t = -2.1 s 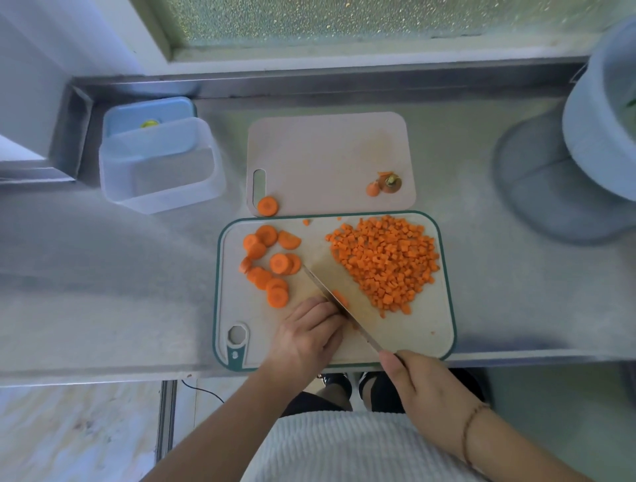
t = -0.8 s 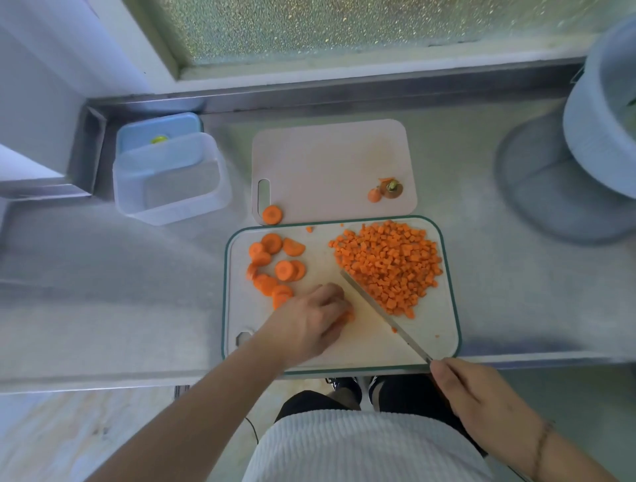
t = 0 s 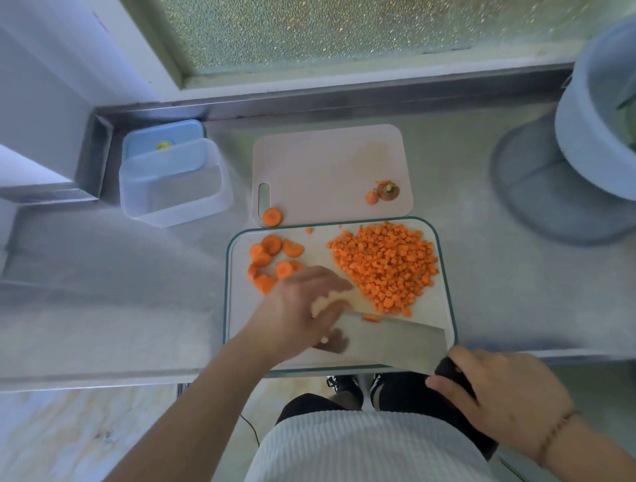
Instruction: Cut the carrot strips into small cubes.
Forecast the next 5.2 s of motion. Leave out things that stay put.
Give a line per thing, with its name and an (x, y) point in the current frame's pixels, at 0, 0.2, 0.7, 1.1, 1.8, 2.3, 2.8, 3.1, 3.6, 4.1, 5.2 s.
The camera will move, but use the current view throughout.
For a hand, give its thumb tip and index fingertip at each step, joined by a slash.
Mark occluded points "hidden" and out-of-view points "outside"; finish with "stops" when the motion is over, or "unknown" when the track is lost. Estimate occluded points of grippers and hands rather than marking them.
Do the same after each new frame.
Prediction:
cleaver with black handle: (412, 350) (410, 351) (421, 369) (428, 343) (373, 323) (376, 327) (376, 334) (379, 338) (367, 328) (363, 328) (370, 354)
left hand: (340, 297)/(344, 288) (363, 321)/(363, 323) (330, 288)/(328, 292) (333, 324)/(330, 297) (350, 318)/(337, 317) (349, 316)/(339, 307) (348, 320)/(351, 315) (344, 320)/(343, 318) (342, 323)/(342, 320) (341, 322)/(343, 319) (308, 323)/(308, 323)
right hand: (436, 382)/(449, 372) (427, 374)/(460, 380) (453, 392)/(475, 399) (475, 383)/(465, 395) (392, 352)/(404, 386) (400, 352)/(419, 385) (407, 358)/(398, 382) (413, 359)/(403, 387) (398, 347)/(406, 384) (393, 352)/(392, 386) (397, 369)/(416, 410)

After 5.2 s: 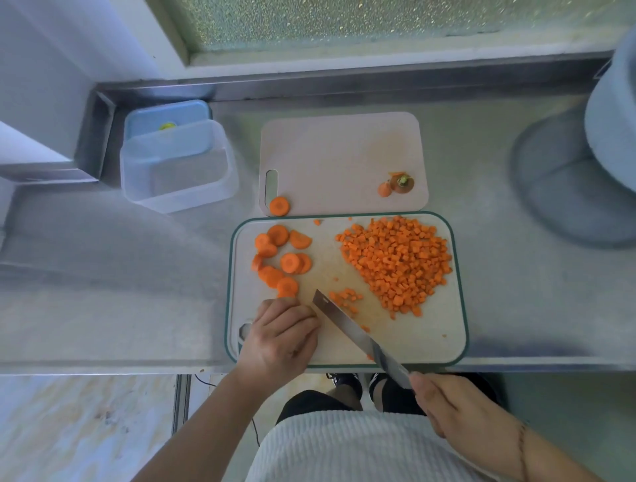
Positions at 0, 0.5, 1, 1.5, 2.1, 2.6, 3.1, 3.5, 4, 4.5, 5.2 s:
cleaver with black handle: (380, 355) (415, 324) (415, 323) (423, 307) (437, 309) (384, 320) (393, 335) (383, 321) (374, 315) (374, 325) (371, 328)
round carrot slice: (290, 262) (291, 262) (293, 260) (332, 310) (332, 310) (346, 308) (358, 303) stops
round carrot slice: hidden hidden hidden (303, 261) (308, 264) (301, 281) stops
left hand: (314, 319)/(313, 319) (298, 271)/(295, 252) (297, 258)/(295, 246) (322, 295)/(326, 289) (325, 246)/(321, 248) (352, 311)/(351, 306) (359, 310)/(359, 308) (358, 310)/(356, 308) (352, 312)/(356, 308) (351, 312)/(351, 311) (347, 311)/(349, 312)
right hand: (408, 372)/(427, 416) (432, 338)/(439, 373) (438, 345)/(445, 372) (440, 341)/(464, 355) (470, 345)/(482, 367) (411, 341)/(431, 378) (420, 361)/(399, 360) (412, 340)/(416, 380) (399, 344)/(404, 378) (402, 345)/(405, 384) (396, 351)/(400, 389)

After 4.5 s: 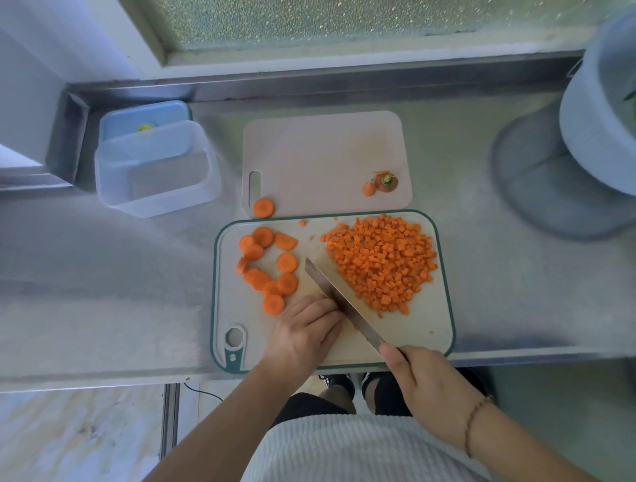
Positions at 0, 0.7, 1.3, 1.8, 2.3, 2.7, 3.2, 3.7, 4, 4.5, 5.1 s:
cleaver with black handle: (362, 324) (359, 327) (409, 306) (446, 283) (438, 285) (390, 303) (377, 305) (363, 310) (362, 309) (370, 312) (374, 330)
round carrot slice: (340, 306) (345, 307) (350, 309) (357, 293) (350, 305) (337, 311) (340, 307) (338, 305) (339, 309) (342, 309) (346, 307)
left hand: (338, 312)/(339, 311) (335, 312)/(336, 312) (363, 301)/(353, 300) (353, 270)/(355, 269) (345, 309)/(354, 298) (332, 314)/(334, 307) (338, 310)/(333, 297) (335, 312)/(335, 303) (340, 313)/(337, 305) (343, 315)/(339, 306) (342, 310)/(343, 306)
right hand: (390, 344)/(394, 382) (383, 350)/(390, 387) (439, 319)/(447, 372) (477, 305)/(468, 358) (467, 307)/(461, 358) (419, 329)/(433, 373) (396, 336)/(407, 373) (383, 337)/(393, 369) (388, 334)/(403, 367) (399, 338)/(414, 372) (407, 357)/(395, 378)

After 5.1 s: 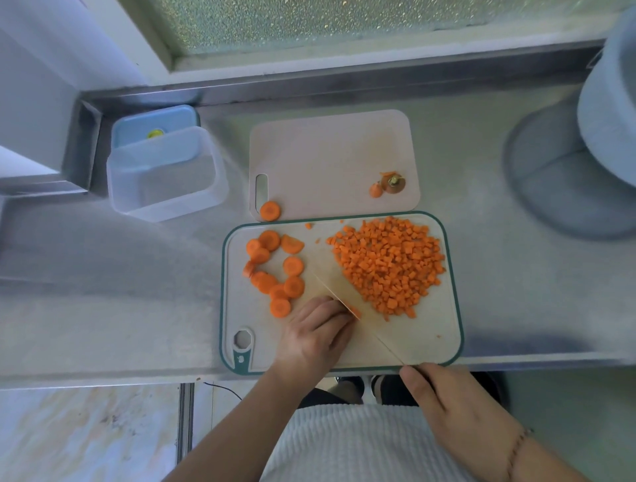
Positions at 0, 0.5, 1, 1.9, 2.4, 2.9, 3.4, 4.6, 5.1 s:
cleaver with black handle: (379, 336) (378, 326) (361, 322) (364, 324) (371, 343) (375, 337) (383, 321) (438, 310) (432, 302)
left hand: (348, 314)/(349, 310) (348, 317)/(345, 315) (346, 315)/(346, 312) (341, 319)/(339, 316) (336, 317)/(336, 317) (324, 317)/(331, 314) (287, 320)/(303, 320) (378, 254)/(373, 260) (304, 305)/(301, 282)
right hand: (411, 365)/(400, 383) (404, 351)/(416, 385) (387, 343)/(396, 376) (393, 344)/(405, 380) (403, 370)/(391, 387) (406, 364)/(421, 400) (411, 332)/(430, 370) (470, 346)/(454, 312) (447, 325)/(464, 324)

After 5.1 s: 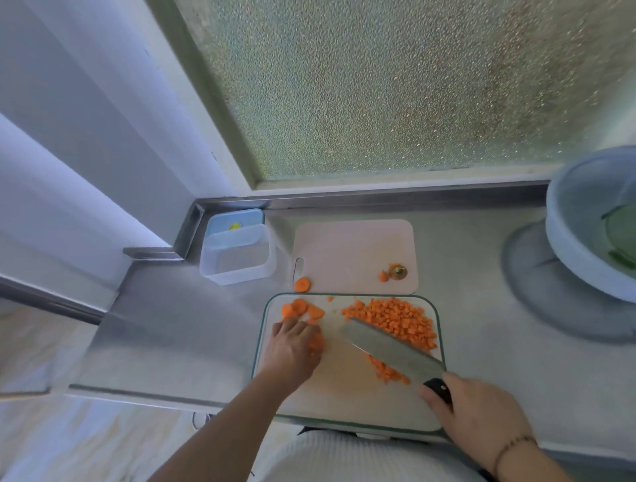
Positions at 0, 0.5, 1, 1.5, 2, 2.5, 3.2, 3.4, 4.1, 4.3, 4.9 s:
cleaver with black handle: (409, 363) (353, 375) (351, 399) (348, 398) (340, 400) (345, 409) (393, 423) (392, 436) (388, 455) (405, 460) (362, 414)
round carrot slice: (315, 343) (329, 369) (337, 371) (335, 370) (329, 371) (328, 370) (347, 376) (350, 380) (343, 374) stops
left hand: (318, 360)/(317, 340) (328, 371)/(327, 367) (337, 379)/(341, 376) (334, 376)/(335, 375) (327, 373)/(329, 375) (327, 375)/(328, 377) (341, 379)/(347, 382) (309, 358)/(319, 360) (343, 366)/(339, 370) (342, 369)/(342, 367) (345, 376)/(348, 377)
right hand: (417, 380)/(437, 387) (363, 387)/(381, 432) (359, 425)/(362, 454) (356, 418)/(357, 450) (349, 420)/(350, 459) (354, 435)/outside (409, 468)/(426, 479) (407, 480)/outside outside outside (378, 444)/(378, 481)

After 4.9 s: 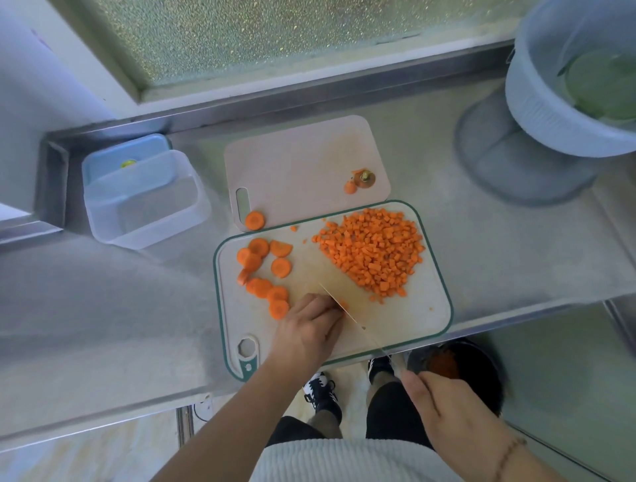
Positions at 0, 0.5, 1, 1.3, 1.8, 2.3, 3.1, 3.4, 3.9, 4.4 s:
cleaver with black handle: (378, 343) (371, 347) (363, 348) (347, 330) (350, 347) (371, 310) (368, 323) (367, 336) (363, 333) (359, 333)
round carrot slice: (341, 307) (335, 303) (331, 303) (331, 302) (328, 300) hidden hidden hidden hidden hidden
round carrot slice: (279, 309) (279, 309) (279, 309) (279, 309) (280, 308) (280, 306) (333, 303) (335, 300) (333, 304) (331, 304)
left hand: (339, 309)/(342, 309) (334, 312)/(334, 311) (326, 313)/(326, 315) (320, 307)/(323, 316) (284, 305)/(292, 304) (282, 307)/(279, 292) (334, 309)/(332, 302) (332, 307)/(334, 304) (330, 308)/(330, 308) (324, 309)/(325, 310)
right hand: (412, 369)/(412, 402) (403, 376)/(410, 407) (395, 373)/(395, 404) (373, 355)/(368, 381) (371, 368)/(393, 410) (394, 327)/(408, 364) (398, 350)/(402, 380) (398, 359)/(398, 392) (392, 357)/(395, 392) (385, 352)/(394, 392)

